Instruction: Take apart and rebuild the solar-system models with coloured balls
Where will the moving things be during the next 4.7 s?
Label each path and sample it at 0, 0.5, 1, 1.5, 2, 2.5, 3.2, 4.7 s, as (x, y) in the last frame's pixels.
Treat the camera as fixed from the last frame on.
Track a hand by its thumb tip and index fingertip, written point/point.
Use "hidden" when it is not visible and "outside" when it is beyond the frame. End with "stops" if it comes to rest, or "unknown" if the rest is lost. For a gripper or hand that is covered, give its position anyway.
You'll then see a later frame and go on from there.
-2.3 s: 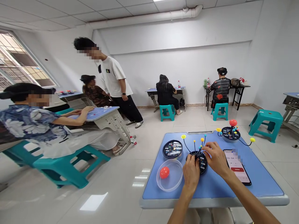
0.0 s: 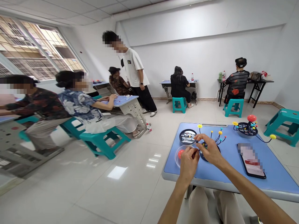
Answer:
short black rod with small teal ball: (194, 144) (191, 152) (196, 154) (195, 151) (191, 161) stops
left hand: (196, 151)/(202, 153) (191, 157)/(195, 158) (186, 160)/(188, 159) (190, 161)/(191, 154) (188, 165)/(192, 168) (189, 170)/(188, 176) (187, 158)/(189, 157) (194, 161)/(193, 162)
right hand: (198, 143)/(198, 143) (190, 153)/(193, 156) (199, 145)/(202, 151) (193, 151)/(194, 156) (189, 162)/(191, 167) (194, 157)/(195, 161) (196, 158)/(191, 156) (195, 153)/(196, 162)

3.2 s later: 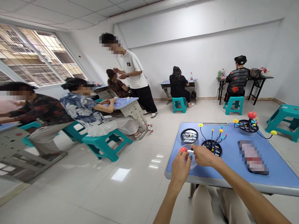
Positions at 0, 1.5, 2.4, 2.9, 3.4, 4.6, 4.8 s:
short black rod with tiny yellow ball: hidden (197, 156) (195, 157) (192, 164) (186, 166) (187, 161) (187, 161)
left hand: (189, 157)/(191, 156) (195, 160)/(195, 161) (192, 158)/(196, 163) (196, 164)/(195, 169) (191, 164)/(190, 170) (212, 146)/(211, 142) (210, 145)/(213, 145)
right hand: (198, 156)/(193, 154) (196, 151)/(197, 161) (195, 155)/(198, 162) (194, 162)/(195, 165) (202, 147)/(203, 150) (220, 137)/(215, 139) (214, 142)/(212, 144)

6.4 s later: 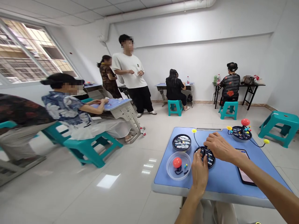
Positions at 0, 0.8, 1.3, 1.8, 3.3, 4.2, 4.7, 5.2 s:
curved black rod for small yellow ball: (204, 153) (192, 176) (203, 180) (203, 182) (187, 196) (191, 190) (184, 192) (180, 168)
left hand: (204, 156)/(202, 150) (185, 181)/(188, 177) (198, 186)/(200, 183) (200, 188)/(202, 187) (186, 190)/(189, 186) (195, 182)/(194, 190) (185, 193)/(182, 199) (178, 161)/(180, 167)
right hand: (208, 146)/(208, 150) (206, 174)/(204, 170) (201, 182)/(199, 184) (202, 181)/(201, 189) (215, 154)/(215, 162) (197, 178)/(196, 182) (201, 164)/(202, 168) (188, 165)/(184, 164)

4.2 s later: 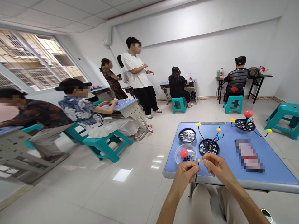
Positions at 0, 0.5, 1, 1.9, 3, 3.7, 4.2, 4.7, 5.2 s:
curved black rod for small yellow ball: (197, 173) (191, 175) (186, 157) (186, 159) hidden hidden hidden hidden hidden
curved black rod for blue ball: (216, 136) (216, 136) (213, 138) (208, 140) (200, 161) (207, 164) (198, 172) (192, 176) (180, 177)
small blue ball: (218, 130) hidden hidden hidden hidden (214, 156) hidden hidden hidden
left hand: (199, 166)/(199, 173) (192, 175)/(189, 179) (184, 150)/(186, 155) (208, 145)/(212, 145) (198, 159)/(198, 162) (209, 170)/(205, 159) (208, 166)/(206, 173) (202, 173)/(197, 180) (190, 173)/(189, 178)
right hand: (201, 162)/(201, 166) (205, 152)/(206, 155) (193, 154)/(190, 153) (210, 142)/(210, 144) (210, 159)/(203, 151) (212, 158)/(210, 161) (206, 161)/(206, 169) (200, 165)/(203, 175) (190, 165)/(193, 175)

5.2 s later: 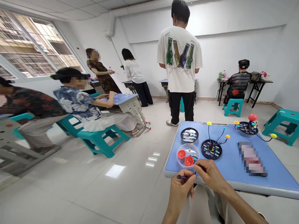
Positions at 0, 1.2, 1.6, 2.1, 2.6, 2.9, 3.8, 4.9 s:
curved black rod for blue ball: (187, 177) (193, 166) (200, 163) (213, 154) (200, 162) (191, 167) (191, 183) (188, 150)
small blue ball: hidden (199, 153) (205, 153) (215, 147) (201, 156) (195, 161) (195, 183) (195, 148)
left hand: (196, 174)/(193, 178) (193, 166)/(191, 165) (194, 165)/(194, 165) (185, 151)/(186, 152) (203, 158)/(205, 162) (199, 164)/(201, 170) (194, 186)/(187, 200) (185, 152)/(189, 153)
right hand: (195, 165)/(198, 175) (197, 155)/(198, 164) (198, 162)/(196, 165) (209, 151)/(210, 159) (195, 161)/(197, 169) (200, 168)/(198, 169) (193, 181)/(198, 194) (196, 150)/(194, 151)

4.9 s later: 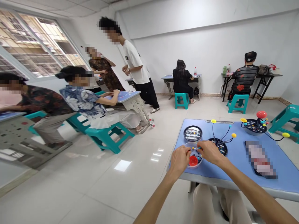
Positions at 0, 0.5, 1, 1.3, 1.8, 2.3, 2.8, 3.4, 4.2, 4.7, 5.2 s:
long curved black rod: (228, 141) (228, 141) (223, 142) (220, 142) (216, 142) (214, 147) (206, 148) (210, 156) (201, 156) (188, 163) (182, 173)
orange-yellow ball: (234, 135) (234, 135) (234, 135) (234, 135) (241, 134) (237, 139) (219, 137) (217, 140) (215, 139) (207, 149) (216, 142)
left hand: (188, 151)/(192, 153) (196, 149)/(198, 148) (214, 146)/(217, 144) (214, 147)/(217, 146) (215, 147)/(217, 146) (212, 148)/(211, 143) (198, 147)/(198, 147) (207, 157)/(209, 163) (203, 159)/(199, 152) (206, 153)/(207, 154) (199, 165)/(200, 168)
right hand: (200, 149)/(197, 151) (210, 143)/(206, 144) (221, 144)/(216, 144) (220, 144)/(216, 146) (221, 137)/(218, 140) (216, 149)/(211, 151) (222, 152)/(215, 150) (214, 149)/(211, 156) (209, 149)/(206, 157) (207, 156)/(205, 156) (208, 145)/(206, 147)

